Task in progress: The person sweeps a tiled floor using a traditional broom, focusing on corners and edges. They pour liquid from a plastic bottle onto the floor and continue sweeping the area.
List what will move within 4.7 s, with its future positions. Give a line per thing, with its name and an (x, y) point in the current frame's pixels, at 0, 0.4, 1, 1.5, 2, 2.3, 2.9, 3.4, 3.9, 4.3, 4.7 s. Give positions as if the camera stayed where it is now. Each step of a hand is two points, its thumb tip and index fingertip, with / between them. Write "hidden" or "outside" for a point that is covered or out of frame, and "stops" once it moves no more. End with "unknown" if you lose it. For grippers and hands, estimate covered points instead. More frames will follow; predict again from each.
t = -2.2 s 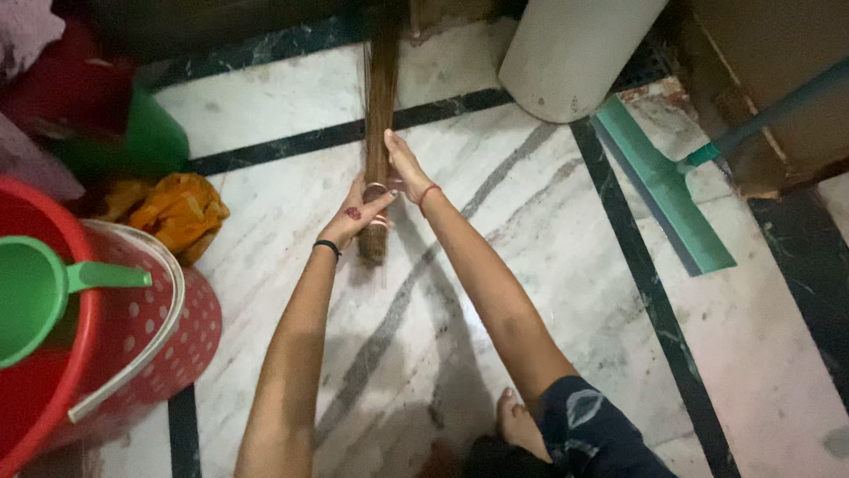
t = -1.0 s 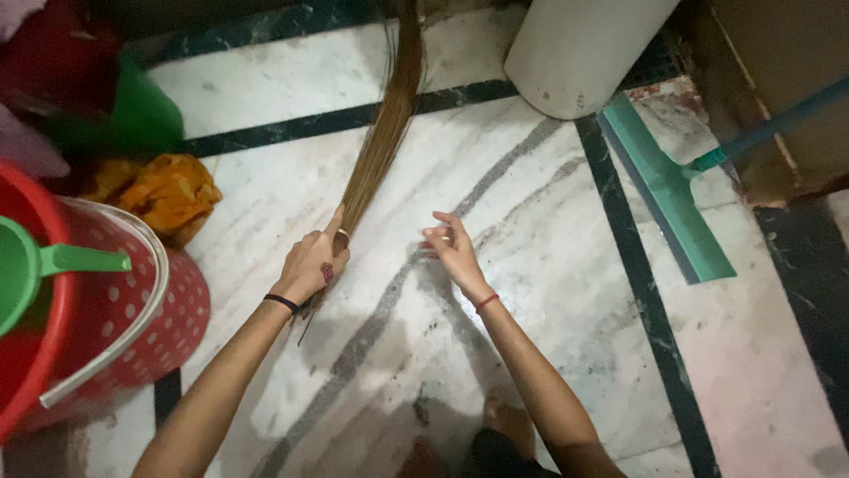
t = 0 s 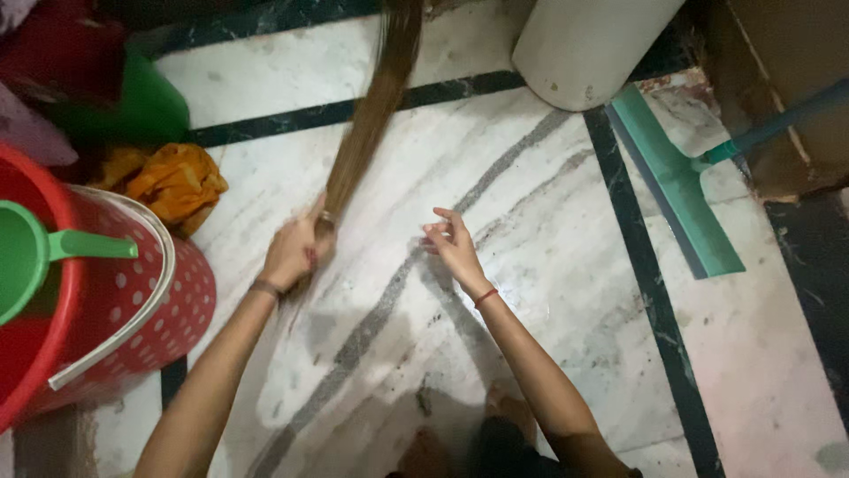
brown stick broom: (365, 135) (374, 135) (293, 132) (357, 120) (239, 155) (330, 159) (271, 96) (296, 87) (324, 123) (409, 131) (521, 129)
left hand: (331, 237)/(323, 188) (342, 228)/(339, 181) (295, 244)/(279, 204) (349, 201)/(337, 158) (290, 235)/(267, 215) (374, 225)/(370, 219) (303, 218)/(245, 195) (163, 269)/(147, 222) (191, 251)/(168, 224) (279, 384)/(253, 369) (423, 412)/(408, 407)
right hand: (428, 227)/(434, 209) (426, 231)/(432, 214) (426, 231)/(434, 214) (421, 238)/(428, 220) (408, 245)/(411, 227) (385, 254)/(393, 215) (348, 154)/(325, 116) (354, 153)/(346, 120) (402, 219)/(392, 179) (473, 249)/(470, 210) (581, 239)/(579, 202)

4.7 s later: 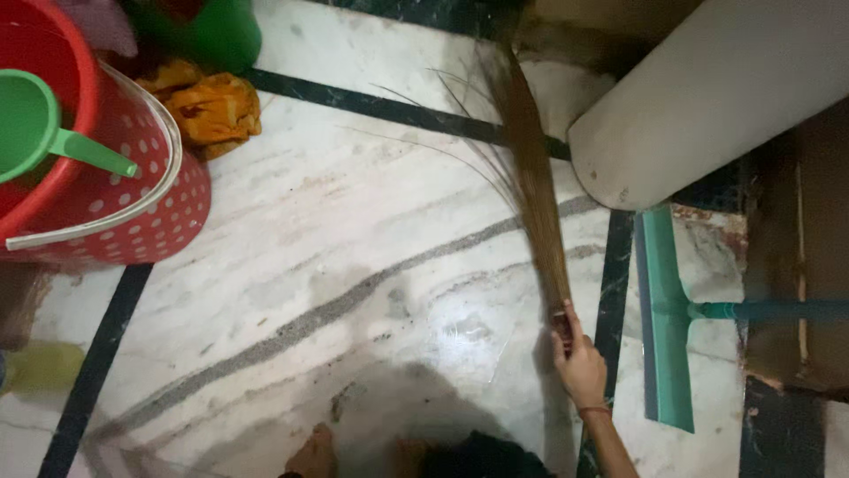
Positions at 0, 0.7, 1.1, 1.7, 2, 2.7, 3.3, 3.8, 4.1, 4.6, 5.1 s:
brown stick broom: (540, 212) (377, 173) (407, 167) (417, 177) stops
plastic bottle with blue label: (13, 368) (13, 368) (256, 270) (446, 220) (477, 164) (390, 68) (346, 39) (371, 31) (367, 16) outside outside
blue bottle cap: hidden hidden (195, 244) (454, 185) (497, 109) outside outside (305, 36) (307, 64) (281, 52) (279, 56)
left hand: (332, 423)/(322, 412) (234, 406)/(216, 407) (221, 246)/(196, 226) (471, 190)/(480, 156) (497, 123)/(490, 88) outside/(355, 10) outside outside (318, 62)/(298, 78) (285, 46)/(278, 59) (284, 49)/(279, 65)
right hand: (551, 334)/(564, 299) (427, 263)/(429, 230) (460, 253)/(467, 230) (427, 255)/(459, 197) (456, 202)/(500, 163) (389, 120)/(418, 63) (359, 93)/(370, 38) (373, 72)/(386, 19) (376, 57)/(387, 5) (305, 1)/outside outside

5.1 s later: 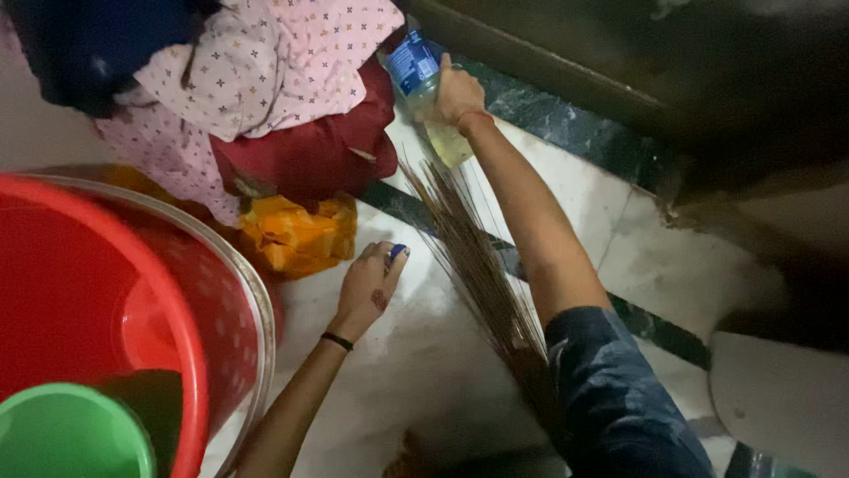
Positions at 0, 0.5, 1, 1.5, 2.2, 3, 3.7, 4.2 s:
plastic bottle with blue label: (424, 86) (422, 82) (424, 78) (483, 117) (521, 280) (491, 308) (488, 368) (406, 401)
blue bottle cap: (397, 252) (397, 248) (398, 248) (422, 236) (457, 236) (420, 296) (428, 386) (336, 412)
left hand: (406, 255)/(393, 255) (407, 248)/(395, 248) (406, 250)/(394, 248) (432, 249)/(419, 236) (461, 253)/(450, 240) (429, 323)/(419, 303) (417, 419)/(430, 395) (349, 438)/(327, 429)
right hand: (418, 116)/(450, 53) (419, 119)/(448, 65) (419, 115)/(452, 54) (473, 168)/(518, 105) (530, 319)/(543, 262) (517, 337)/(509, 288) (497, 376)/(478, 314) (425, 407)/(398, 347)

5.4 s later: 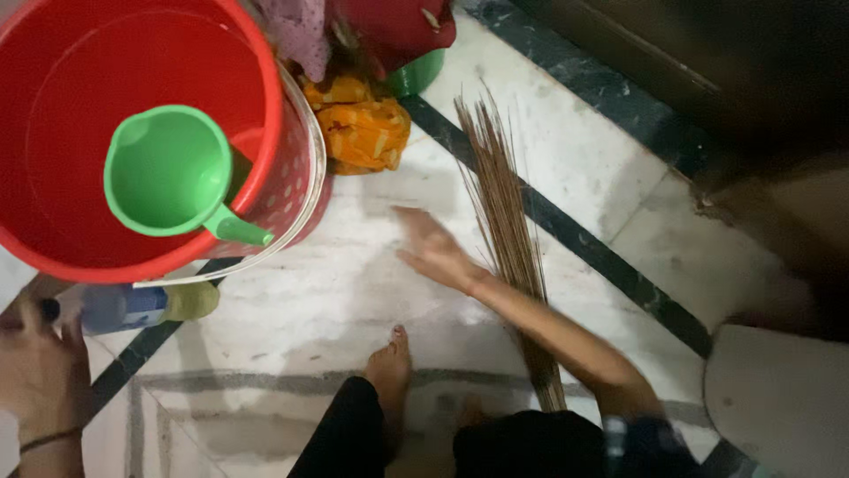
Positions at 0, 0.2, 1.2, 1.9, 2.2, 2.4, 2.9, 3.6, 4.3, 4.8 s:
brown stick broom: (520, 276) (520, 276) (528, 243) (576, 339) (539, 315) (593, 315) (554, 329) (528, 351) (438, 237) (521, 240)
left hand: (83, 332)/(62, 331) (203, 332)/(181, 318) (478, 250)/(475, 227) (562, 311)/(553, 296) (582, 331)/(579, 312) (555, 296)/(554, 276) (492, 254)/(494, 225) (472, 373)/(474, 363) (411, 318)/(429, 268) (463, 292)/(486, 271)
right hand: (400, 256)/(396, 211) (490, 275)/(513, 240) (531, 313)/(557, 269) (549, 422)/(581, 396) (525, 363)/(556, 345) (570, 361)/(607, 347) (527, 399)/(561, 383) (507, 460)/(545, 442) (483, 398)/(537, 361) (426, 103)/(439, 59)

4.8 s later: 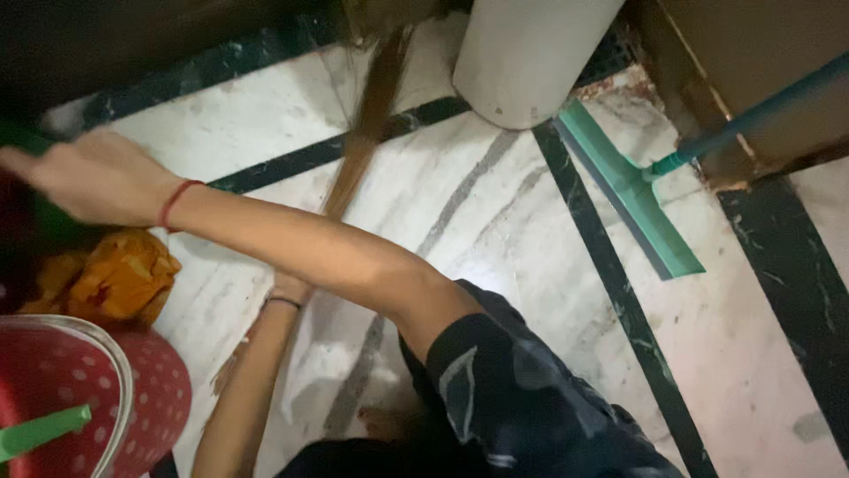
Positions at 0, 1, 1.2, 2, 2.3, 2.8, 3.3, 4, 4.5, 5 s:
brown stick broom: (340, 199) (332, 184) (363, 211) (313, 144) (299, 127) (304, 134) (353, 179) (317, 264) (283, 204) (287, 224)
left hand: (328, 266)/(319, 237) (318, 242)/(313, 234) (320, 286)/(309, 285) (267, 186)/(268, 181) (272, 181)/(266, 169) (281, 175)/(280, 156) (304, 225)/(312, 210) (299, 312)/(293, 275) (289, 228)/(269, 189) (297, 242)/(282, 208)
right hand: (55, 197)/(5, 165) (217, 153)/(189, 116) (241, 131)/(220, 91) (244, 114)/(223, 64) (229, 126)/(197, 79) (234, 123)/(196, 68) (249, 117)/(201, 70) (246, 136)/(195, 102) (234, 142)/(184, 100) (229, 141)/(177, 104)

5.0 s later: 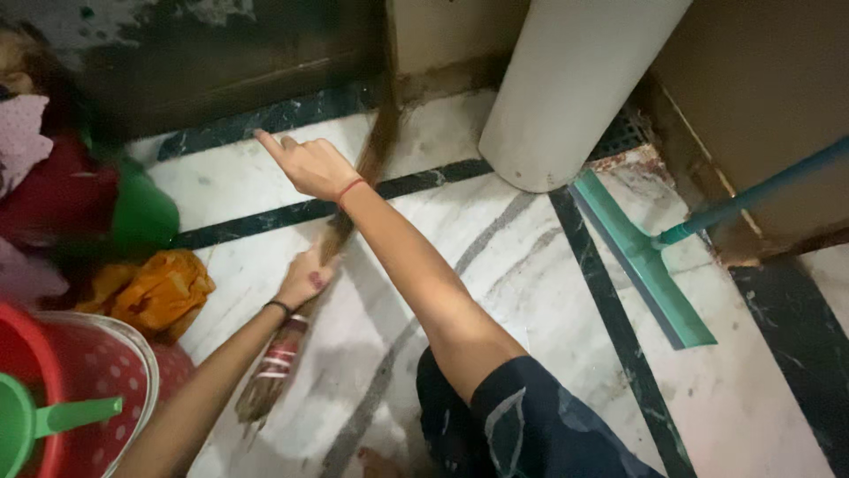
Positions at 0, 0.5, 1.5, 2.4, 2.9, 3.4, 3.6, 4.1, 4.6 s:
brown stick broom: (332, 239) (330, 236) (305, 233) (314, 218) (336, 233) (314, 225) (307, 225) (327, 231) (323, 230)
left hand: (338, 257)/(329, 225) (323, 260)/(325, 237) (288, 269)/(297, 226) (317, 229)/(309, 221) (320, 258)/(323, 236) (303, 254)/(302, 222) (303, 255)/(294, 222) (303, 268)/(313, 222) (302, 267)/(308, 220)
right hand: (294, 161)/(258, 127) (299, 163)/(261, 129) (286, 171)/(246, 141) (286, 174)/(256, 150) (295, 176)/(261, 153) (288, 180)/(261, 161) (295, 170)/(267, 149) (307, 168)/(280, 148) (307, 171)/(282, 153)

